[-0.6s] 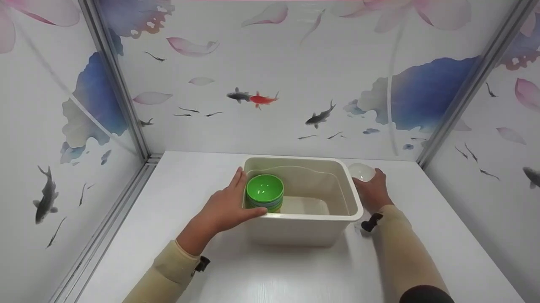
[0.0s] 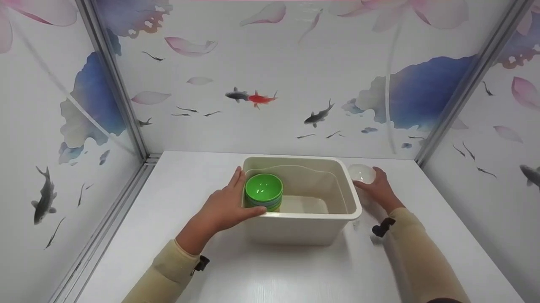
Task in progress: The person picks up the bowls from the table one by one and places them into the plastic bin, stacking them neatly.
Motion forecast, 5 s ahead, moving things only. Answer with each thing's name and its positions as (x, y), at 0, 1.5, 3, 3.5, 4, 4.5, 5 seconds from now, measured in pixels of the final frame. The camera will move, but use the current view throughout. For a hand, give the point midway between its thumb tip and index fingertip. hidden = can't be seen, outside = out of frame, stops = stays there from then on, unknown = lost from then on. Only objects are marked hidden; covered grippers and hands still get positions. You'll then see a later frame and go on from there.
small white bowl: (361, 175) (370, 180) (377, 171) (372, 168) (364, 166) (352, 164) (338, 163)
right hand: (367, 175) (373, 181) (380, 172) (374, 170) (367, 167) (354, 165) (340, 165)

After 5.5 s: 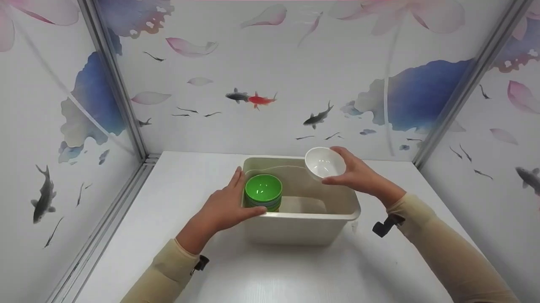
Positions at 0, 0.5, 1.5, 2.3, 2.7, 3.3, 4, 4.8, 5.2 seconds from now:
small white bowl: (325, 164) (316, 163) (300, 161) (280, 164) (274, 165) (269, 169) (263, 179) (262, 184) (262, 186)
right hand: (328, 167) (321, 166) (305, 164) (286, 167) (279, 168) (275, 171) (267, 179) (267, 187) (268, 188)

